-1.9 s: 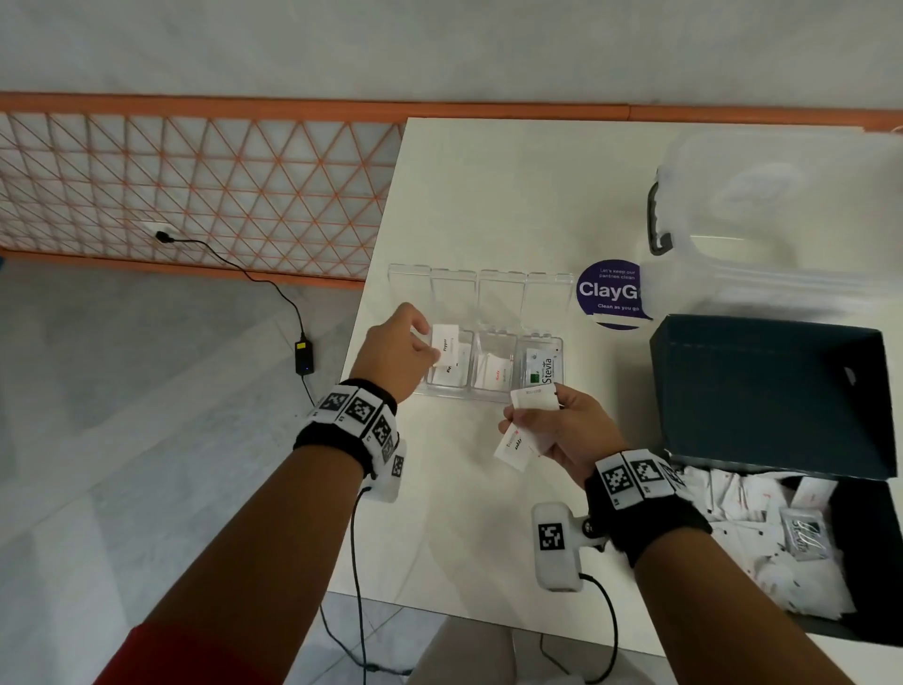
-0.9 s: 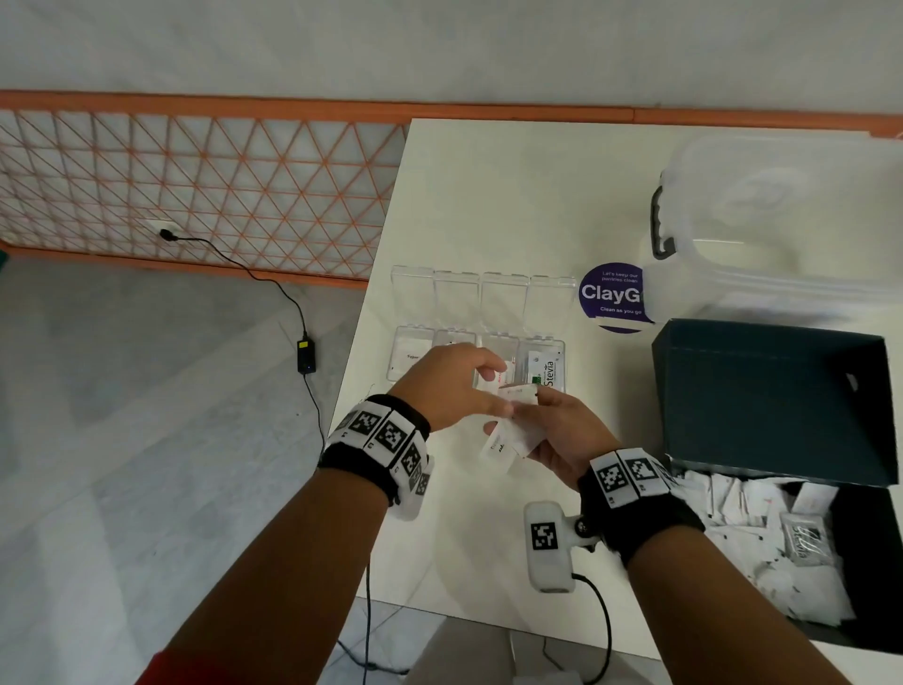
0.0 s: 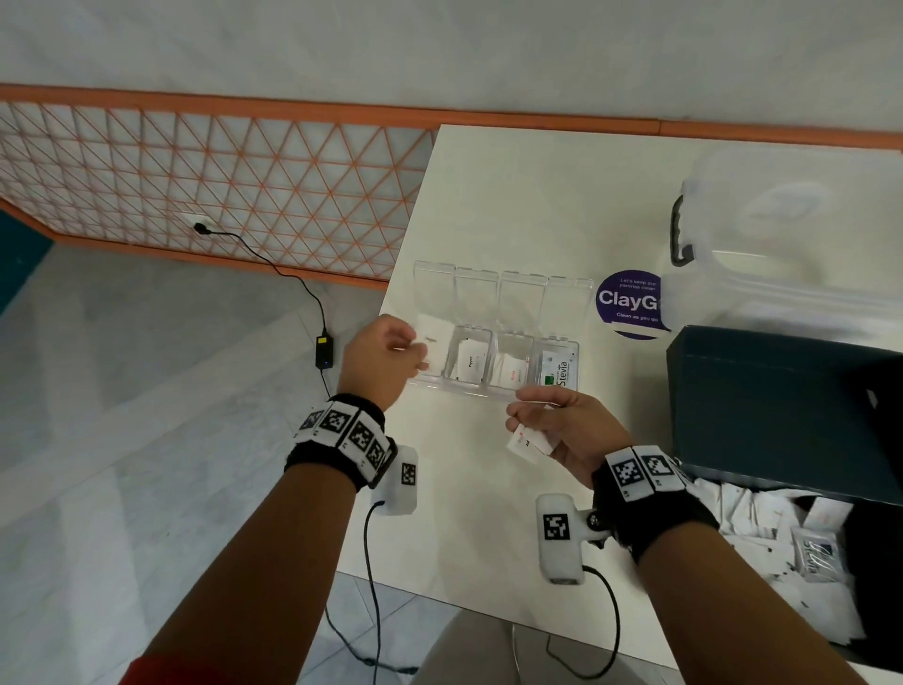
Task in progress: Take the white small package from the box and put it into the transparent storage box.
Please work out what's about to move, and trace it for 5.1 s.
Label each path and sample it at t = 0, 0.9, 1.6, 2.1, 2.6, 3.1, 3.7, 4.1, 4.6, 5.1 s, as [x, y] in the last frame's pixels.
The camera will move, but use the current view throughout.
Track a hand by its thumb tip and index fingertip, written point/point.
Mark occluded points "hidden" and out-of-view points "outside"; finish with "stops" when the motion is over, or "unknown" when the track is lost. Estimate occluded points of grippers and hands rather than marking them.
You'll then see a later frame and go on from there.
small white packet: hidden [506, 422] [500, 386] [462, 351] [471, 363] hidden hidden hidden [473, 367] [473, 367]
few small white packets: [531, 439] [518, 418] [523, 396] [525, 415] [517, 402] [533, 370] [509, 367] [516, 376] stops
left hand: [421, 347]/[416, 339] [421, 357]/[422, 358] [509, 396]/[503, 372] [457, 350]/[458, 333] [468, 350]/[476, 338] [517, 369]/[519, 356] [509, 355]/[515, 350] [509, 367]/[515, 360] [711, 530]/[706, 472] [704, 592]/[691, 498]
right hand: [517, 418]/[516, 399] [521, 413]/[511, 381] [527, 395]/[522, 362] [531, 412]/[524, 370] [519, 407]/[530, 393] [530, 386]/[539, 375] [563, 406]/[563, 396] [688, 437]/[686, 431] [774, 523]/[764, 512] [746, 582]/[733, 542]

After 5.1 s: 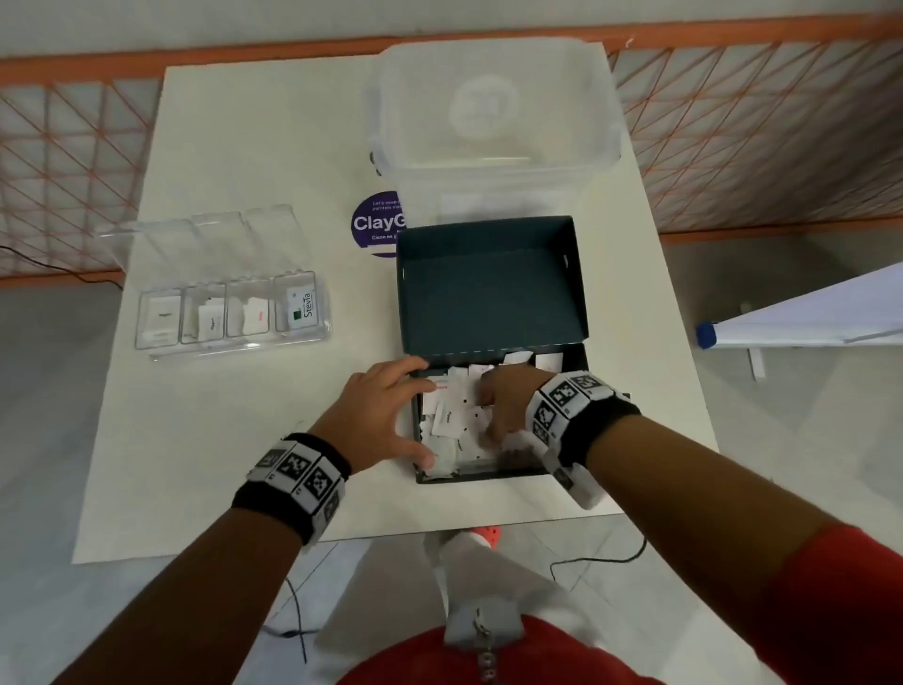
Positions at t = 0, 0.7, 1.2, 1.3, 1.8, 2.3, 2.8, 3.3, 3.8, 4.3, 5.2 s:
bunch of white packets: hidden hidden [466, 408] [472, 394] [502, 335] [506, 314] [502, 367] [457, 418] [472, 404] [425, 372] [259, 324]
left hand: [438, 457]/[434, 383] [440, 452]/[433, 381] [439, 451]/[433, 383] [439, 451]/[432, 381] [476, 412]/[469, 382] [465, 344]/[450, 316] [480, 386]/[463, 340] [438, 445]/[427, 370] [438, 415]/[419, 355] [416, 349]/[406, 318] [210, 303]/[217, 300]
right hand: [487, 439]/[485, 411] [469, 458]/[460, 430] [488, 427]/[464, 416] [491, 411]/[470, 402] [497, 366]/[491, 351] [495, 324]/[490, 289] [489, 380]/[492, 366] [438, 453]/[459, 421] [473, 419]/[482, 403] [419, 391]/[411, 377] [245, 335]/[253, 295]

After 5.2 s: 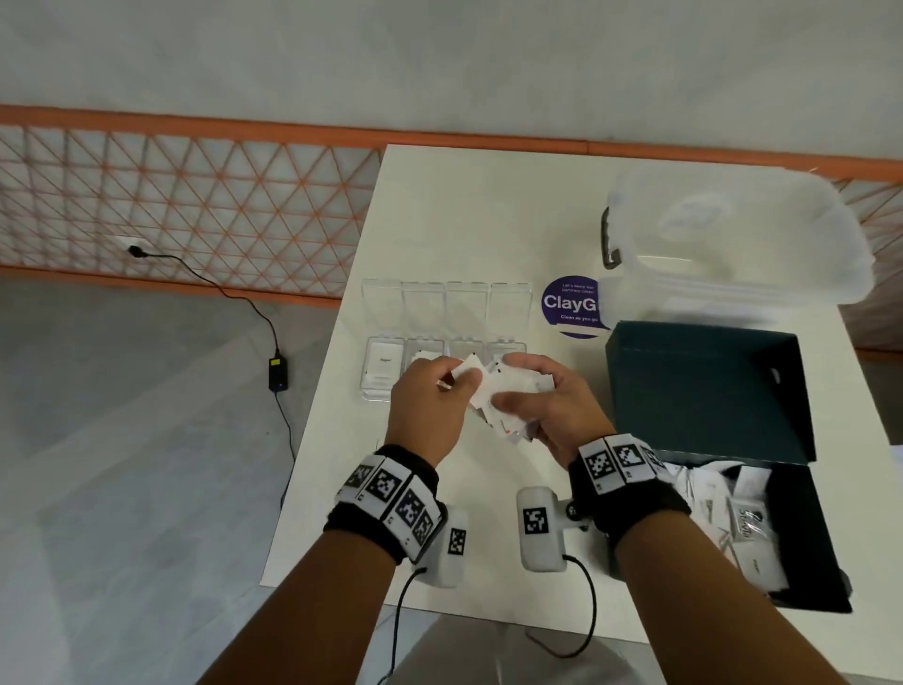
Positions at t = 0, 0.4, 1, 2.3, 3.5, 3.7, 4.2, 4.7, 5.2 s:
bunch of white packets: [508, 395] [510, 379] [523, 365] [496, 380] [505, 377] [505, 377] [506, 387] [495, 402] [497, 402]
small white packet: [467, 370] [462, 365] [422, 361] hidden hidden hidden hidden hidden hidden
small white packet: hidden hidden hidden [470, 363] [429, 366] [432, 362] [430, 365] stops
small white packet: hidden hidden hidden hidden hidden hidden [481, 359] [462, 363] [375, 352]
left hand: [471, 368]/[472, 366] [450, 367]/[450, 357] [409, 361]/[419, 348] [456, 364]/[454, 350] [423, 371]/[425, 372] [428, 356]/[430, 363] [488, 375]/[473, 343] [451, 375]/[451, 347] [366, 330]/[373, 321]
right hand: [494, 403]/[503, 366] [492, 382]/[501, 349] [513, 367]/[520, 338] [479, 381]/[491, 349] [491, 375]/[503, 348] [492, 375]/[502, 348] [496, 377]/[496, 347] [487, 387]/[489, 365] [497, 395]/[494, 374]

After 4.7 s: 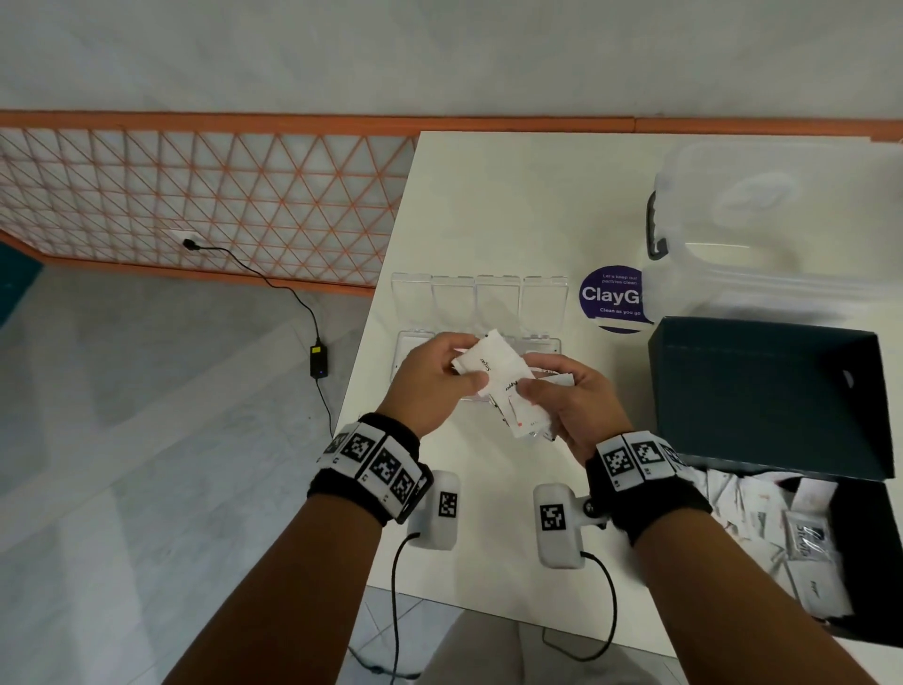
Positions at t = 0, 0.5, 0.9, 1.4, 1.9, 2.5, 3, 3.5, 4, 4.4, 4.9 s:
bunch of white packets: [525, 403] [528, 402] [530, 394] [518, 387] [513, 401] [512, 402] [521, 402] [520, 398] [514, 409] [511, 415] [504, 398]
small white packet: [491, 362] [405, 348] [416, 359] [423, 362] hidden hidden hidden hidden hidden hidden hidden
small white packet: hidden hidden hidden hidden [491, 371] [458, 357] [456, 363] [461, 369] hidden hidden hidden
small white packet: hidden hidden hidden hidden hidden [499, 379] [508, 380] [505, 378] [495, 374] [486, 360] [454, 344]
left hand: [480, 374]/[480, 344] [395, 326]/[402, 317] [410, 339]/[417, 333] [414, 351]/[418, 348] [486, 378]/[483, 360] [448, 345]/[461, 328] [446, 345]/[455, 343] [473, 336]/[471, 338] [480, 368]/[497, 355] [477, 366]/[471, 333] [446, 345]/[453, 327]
right hand: [517, 386]/[519, 364] [528, 395]/[526, 373] [529, 386]/[528, 367] [517, 380]/[515, 362] [505, 384]/[504, 367] [512, 394]/[510, 377] [522, 394]/[519, 377] [516, 390]/[515, 375] [509, 391]/[514, 375] [503, 402]/[506, 385] [498, 384]/[497, 371]

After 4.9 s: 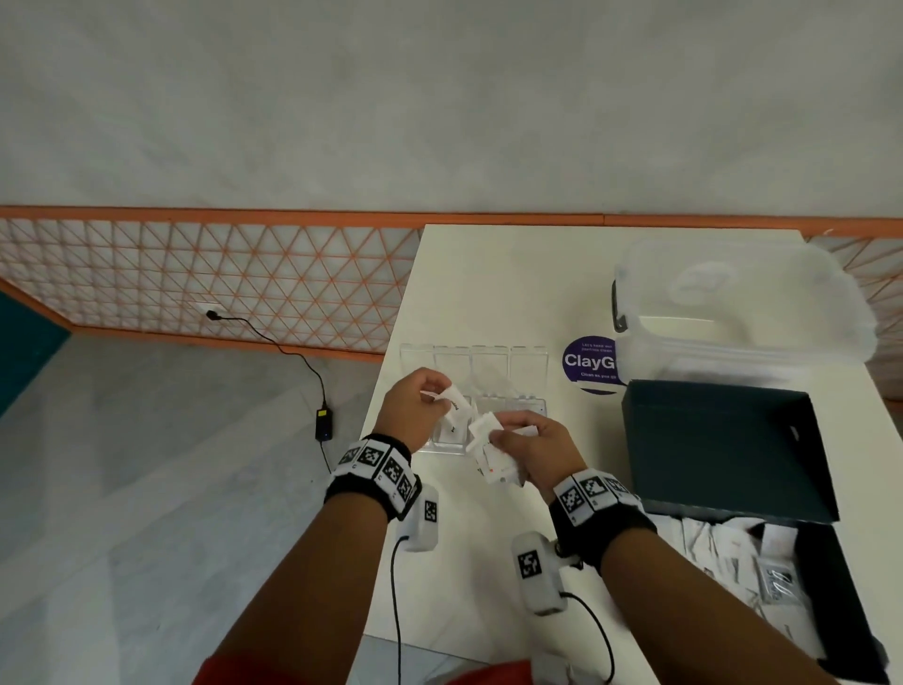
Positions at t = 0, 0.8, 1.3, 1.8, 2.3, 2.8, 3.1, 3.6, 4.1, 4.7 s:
bunch of white packets: [495, 449] [511, 441] [512, 451] [515, 462] [519, 470] [517, 466] [507, 460] [500, 457] [481, 463] [483, 446]
small white packet: hidden hidden [497, 418] [485, 433] [447, 409] [453, 416] [452, 414] [455, 421] hidden hidden
small white packet: hidden hidden hidden hidden [511, 448] [507, 446] [499, 441] [492, 439] [467, 424] [448, 418]
left hand: [446, 404]/[451, 388] [442, 416]/[454, 410] [504, 427]/[499, 405] [486, 419]/[490, 406] [441, 405]/[447, 392] [438, 407]/[440, 399] [435, 417]/[440, 412] [443, 418]/[442, 424] [463, 415]/[462, 405] [435, 412]/[448, 402]
right hand: [490, 437]/[489, 425] [509, 429]/[510, 415] [511, 434]/[503, 419] [509, 448]/[508, 434] [519, 462]/[518, 444] [515, 460]/[513, 445] [507, 455]/[506, 438] [500, 454]/[499, 439] [480, 446]/[481, 431] [480, 429]/[481, 413]

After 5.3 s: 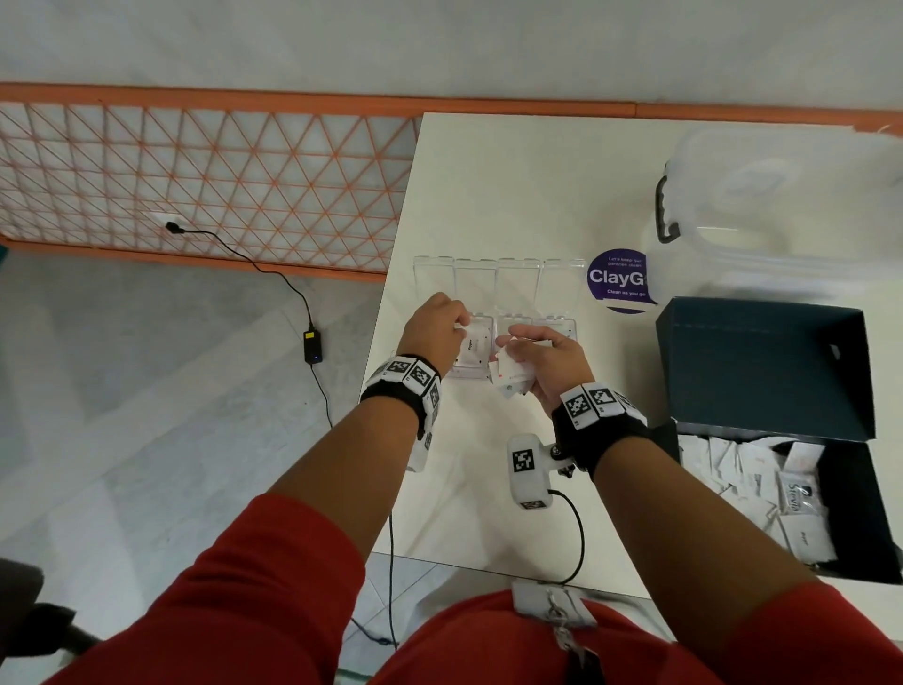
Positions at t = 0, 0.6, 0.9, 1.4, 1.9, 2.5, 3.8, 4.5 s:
bunch of white packets: [512, 367] [519, 376] [535, 370] [553, 374] [564, 371] [557, 379] [565, 377] [570, 378]
small white packet: hidden hidden hidden [542, 367] [553, 364] [535, 357] [516, 345] [518, 351]
left hand: [457, 326]/[463, 325] [532, 356]/[517, 339] [514, 343]/[504, 338] [497, 334]/[507, 322] [507, 348]/[513, 341] [533, 354]/[530, 348] [515, 347]/[513, 342] [502, 352]/[501, 340]
right hand: [510, 350]/[512, 333] [520, 341]/[519, 339] [528, 373]/[532, 339] [551, 372]/[555, 346] [566, 367]/[568, 343] [547, 368]/[553, 346] [556, 370]/[562, 348] [563, 371]/[567, 348]

